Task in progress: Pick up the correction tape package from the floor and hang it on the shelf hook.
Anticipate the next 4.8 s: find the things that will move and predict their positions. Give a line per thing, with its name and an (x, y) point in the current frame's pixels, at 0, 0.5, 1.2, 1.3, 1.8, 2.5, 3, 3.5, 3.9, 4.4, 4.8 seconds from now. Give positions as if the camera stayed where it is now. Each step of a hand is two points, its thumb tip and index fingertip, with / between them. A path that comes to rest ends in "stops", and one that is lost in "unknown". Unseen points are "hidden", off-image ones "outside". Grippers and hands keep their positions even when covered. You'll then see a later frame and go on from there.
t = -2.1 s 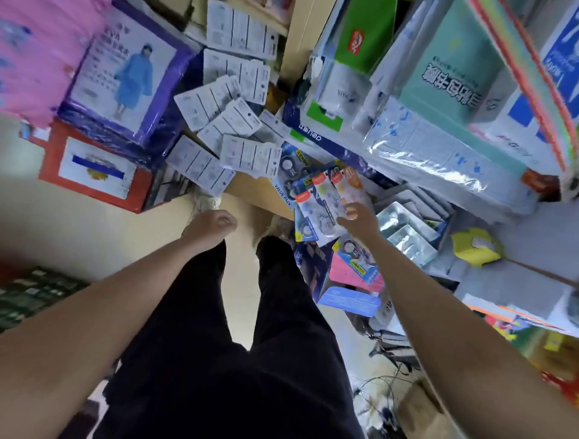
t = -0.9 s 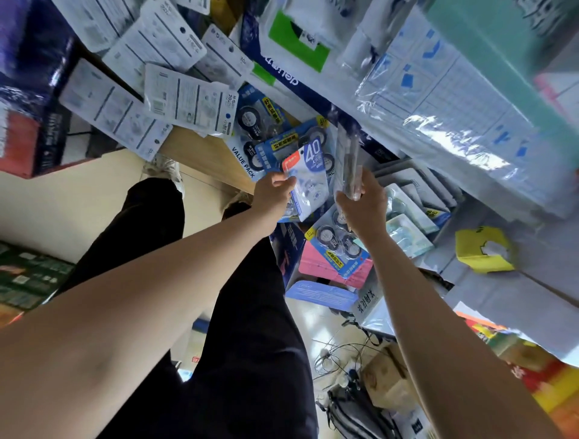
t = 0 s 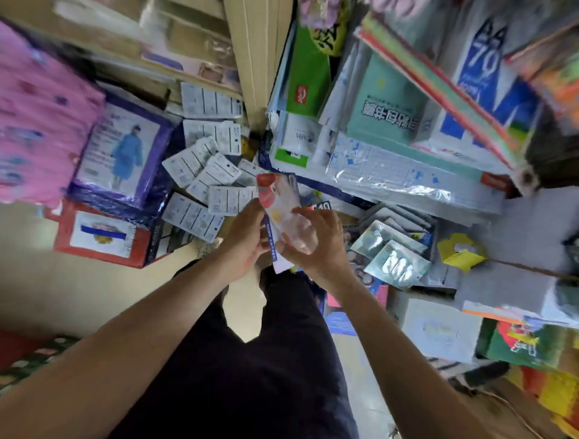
blue 40 correction tape package: (276, 243) (304, 215) (431, 210) (439, 219) hidden hidden hidden hidden hidden hidden hidden
orange 40 correction tape package: (288, 215) (300, 203) (325, 198) (307, 186) hidden hidden hidden hidden hidden hidden hidden
left hand: (274, 198)/(288, 211) (271, 165)/(296, 172) (317, 233)/(308, 164) (303, 215)/(295, 149) unknown
right hand: (280, 241)/(292, 214) (303, 223)/(317, 190) (402, 232)/(387, 236) (424, 232)/(415, 252) unknown

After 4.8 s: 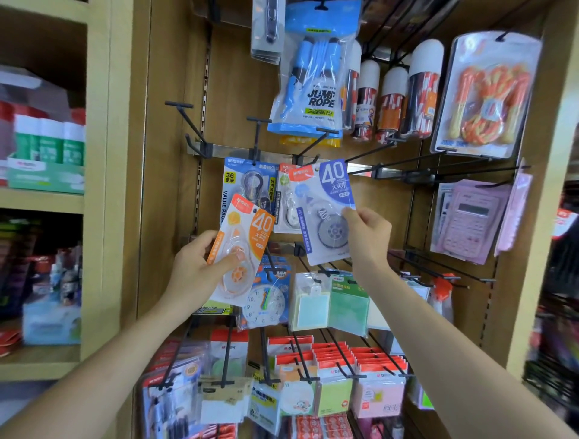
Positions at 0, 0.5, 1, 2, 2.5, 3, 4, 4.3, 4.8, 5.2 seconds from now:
blue 40 correction tape package: (324, 212) (322, 199) (310, 197) (275, 187) (275, 187) (275, 187) (275, 187) (275, 187) hidden hidden
orange 40 correction tape package: (239, 251) (239, 251) (240, 252) (247, 248) (303, 212) (322, 204) (307, 201) (307, 201) (296, 200) (295, 201)
left hand: (240, 254)/(236, 244) (240, 253)/(235, 243) (240, 254)/(235, 244) (239, 254)/(236, 245) (230, 284)/(223, 265) (220, 289)/(218, 271) (221, 297)/(222, 266) (221, 303)/(221, 261) (217, 308)/(218, 265) (220, 309)/(214, 257)
right hand: (345, 208)/(342, 219) (343, 193)/(342, 201) (328, 194)/(347, 181) (275, 232)/(274, 226) (321, 179)/(318, 179) (336, 167)/(333, 168) (324, 171)/(328, 172) (285, 209)/(294, 177) (275, 211)/(284, 179) (257, 238)/(259, 215)

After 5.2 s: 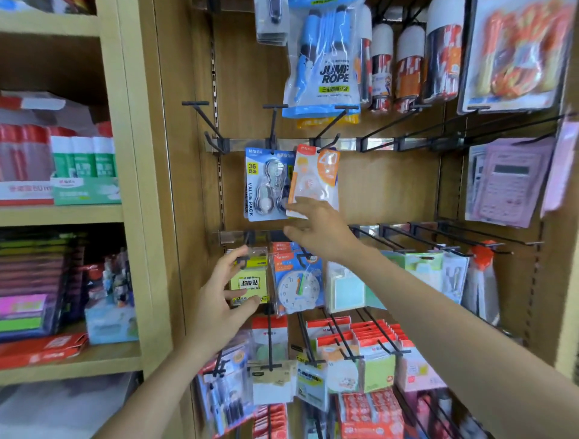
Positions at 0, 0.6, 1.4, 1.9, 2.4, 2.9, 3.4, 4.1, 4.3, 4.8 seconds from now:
left hand: (260, 298)/(248, 249) outside outside outside outside outside outside outside outside outside
right hand: (287, 227)/(285, 204) outside/(289, 433) outside outside outside outside outside outside outside outside

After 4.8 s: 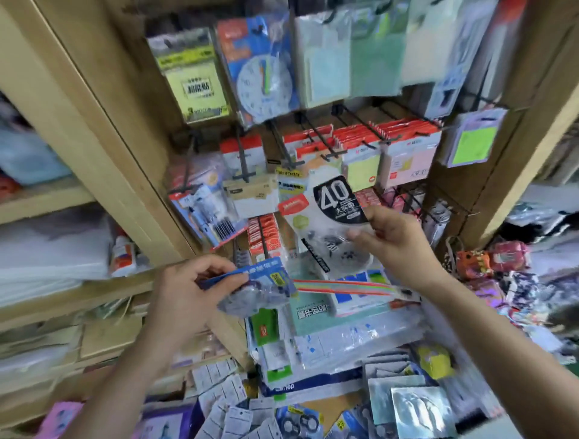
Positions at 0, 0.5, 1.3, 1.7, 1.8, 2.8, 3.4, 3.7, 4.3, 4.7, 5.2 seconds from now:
black 40 correction tape package: (327, 228) (293, 4) outside outside outside outside stops
blue correction tape value pack: (251, 288) (189, 109) outside outside outside outside outside outside outside outside outside
left hand: (244, 278)/(238, 277) (159, 23)/(138, 30) outside outside outside outside outside outside outside outside outside
right hand: (346, 227)/(346, 227) outside outside outside outside outside outside outside outside outside outside

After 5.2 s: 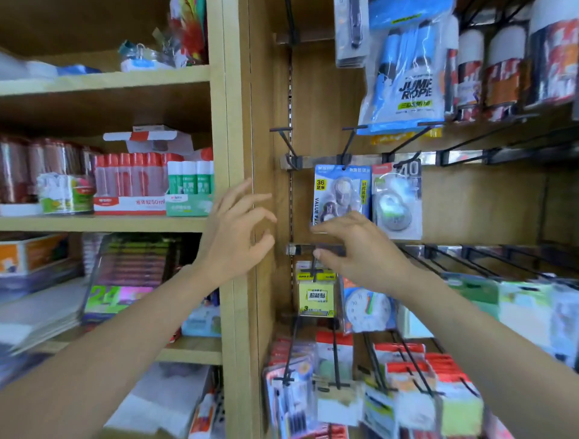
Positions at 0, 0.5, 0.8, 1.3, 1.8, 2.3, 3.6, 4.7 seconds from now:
left hand: (269, 232)/(273, 226) outside outside outside outside outside outside outside
right hand: (317, 251)/(312, 228) outside/(303, 422) outside outside outside outside outside outside

